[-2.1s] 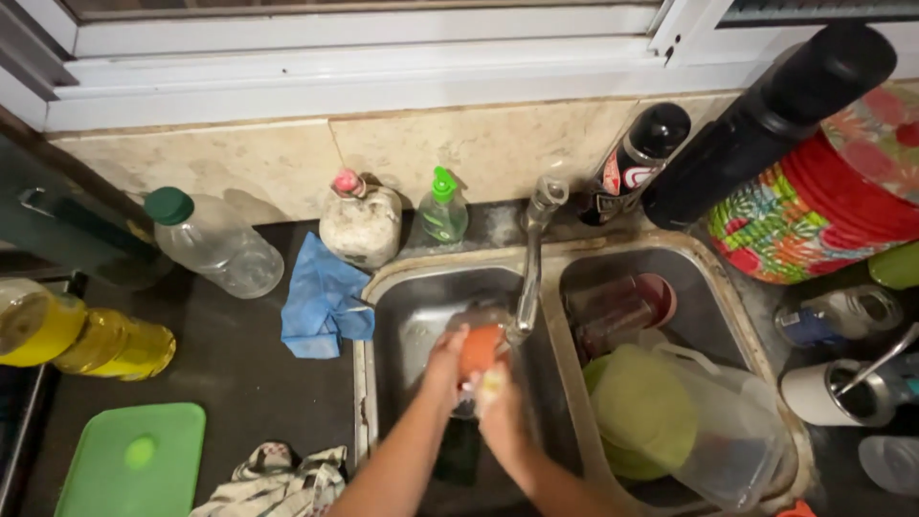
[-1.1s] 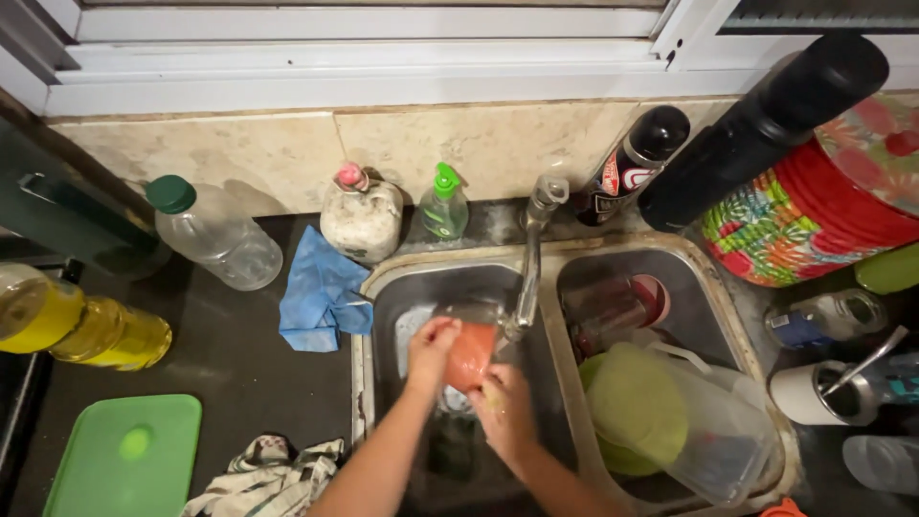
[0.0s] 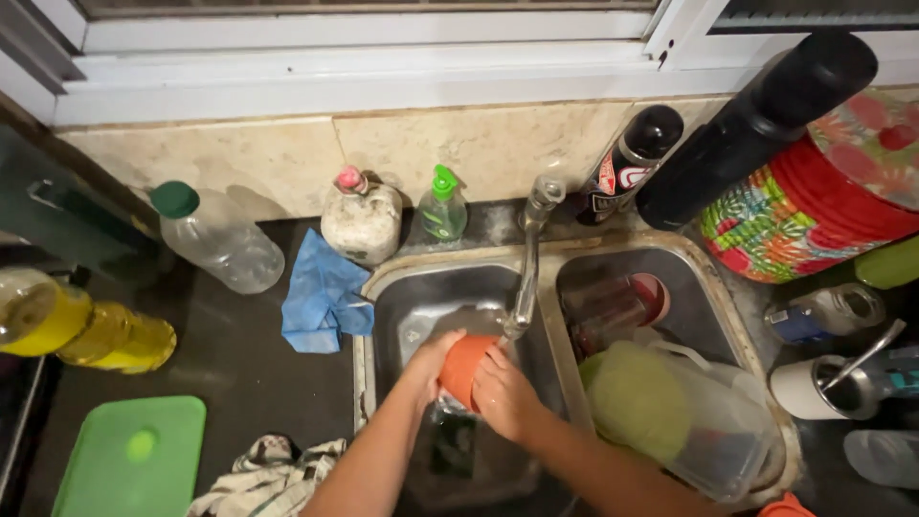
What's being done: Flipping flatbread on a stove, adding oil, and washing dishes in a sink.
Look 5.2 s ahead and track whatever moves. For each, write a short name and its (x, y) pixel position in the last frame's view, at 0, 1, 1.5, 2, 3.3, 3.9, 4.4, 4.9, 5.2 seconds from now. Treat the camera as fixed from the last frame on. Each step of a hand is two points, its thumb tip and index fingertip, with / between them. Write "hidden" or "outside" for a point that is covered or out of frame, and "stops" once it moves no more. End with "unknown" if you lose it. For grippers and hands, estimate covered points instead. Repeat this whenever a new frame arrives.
small orange plastic container: (467, 369) (485, 357) (478, 364) hidden (484, 375) (492, 354) (478, 352) (510, 430) (715, 324)
yellow sponge: hidden hidden hidden (460, 348) (494, 437) stops
left hand: (464, 331)/(465, 344) (475, 324)/(471, 323) (452, 333)/(472, 345) (468, 376)/(475, 363) (488, 354)/(488, 349) (444, 354)/(443, 341) (445, 336)/(454, 340) (452, 421)/(446, 403) (440, 450)/(432, 426)
right hand: (468, 391)/(473, 392) (448, 380)/(465, 352) (485, 350)/(487, 339) (466, 384)/(456, 355) (483, 379)/(486, 361) (480, 390)/(471, 371) (516, 348)/(514, 330) (513, 461)/(530, 386) (708, 331)/(730, 301)

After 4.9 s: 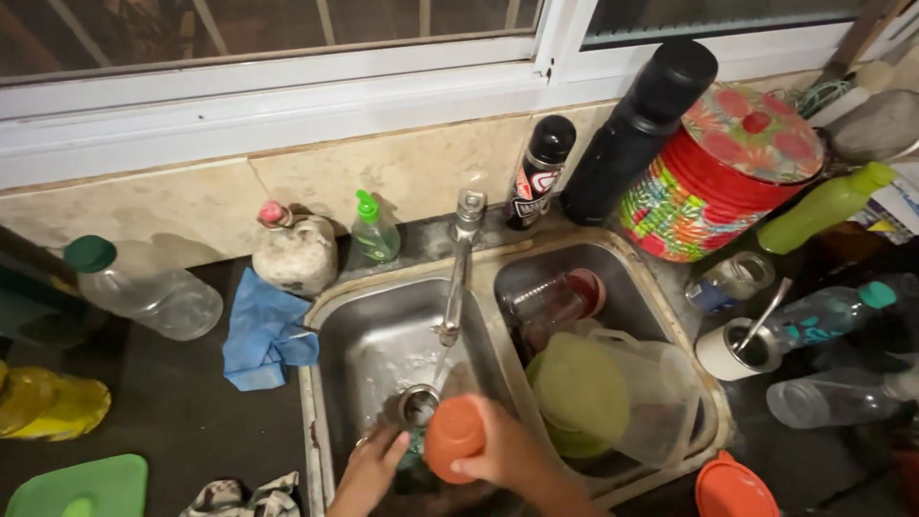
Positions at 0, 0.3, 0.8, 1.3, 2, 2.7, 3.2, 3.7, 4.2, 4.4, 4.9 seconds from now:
small orange plastic container: (457, 437) (625, 306) (618, 315) stops
round orange lid: (735, 491) (735, 491) (735, 491) (733, 510) (410, 441) (400, 371) (416, 378) (432, 385) (425, 370) (422, 372) (431, 390)
yellow sponge: (453, 449) (453, 449) (453, 449) (453, 449) (453, 449) (425, 364) (417, 349) (430, 352) (449, 370) (436, 358) hidden
left hand: (406, 439)/(401, 423) (398, 470)/(389, 448) (394, 477)/(387, 452) (415, 474)/(410, 452) (373, 422)/(389, 414) (386, 354)/(401, 351) (413, 349)/(430, 350) (426, 366)/(430, 358) (407, 366)/(414, 357) (418, 377)/(419, 357) (420, 390)/(419, 376)
right hand: (458, 466)/(471, 391) (615, 313)/(635, 283) (690, 337)/(700, 331) (689, 511)/(766, 474) (443, 392)/(440, 387) (429, 368)/(440, 331) (432, 359)/(433, 330) (437, 349)/(428, 343) (454, 352)/(462, 346) (431, 370)/(438, 346) (436, 355)/(424, 358)

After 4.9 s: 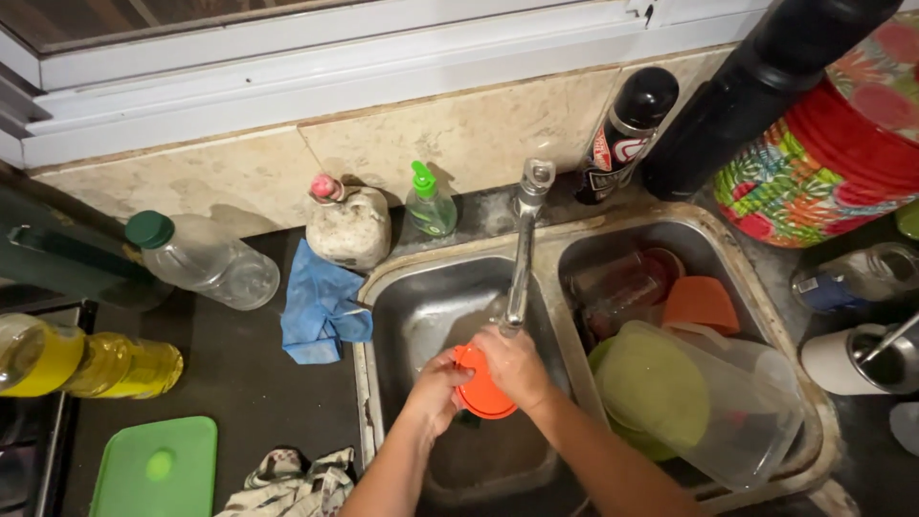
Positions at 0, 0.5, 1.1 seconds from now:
right hand: (490, 343)/(477, 345) (504, 343)/(497, 337) (501, 368)/(498, 345)

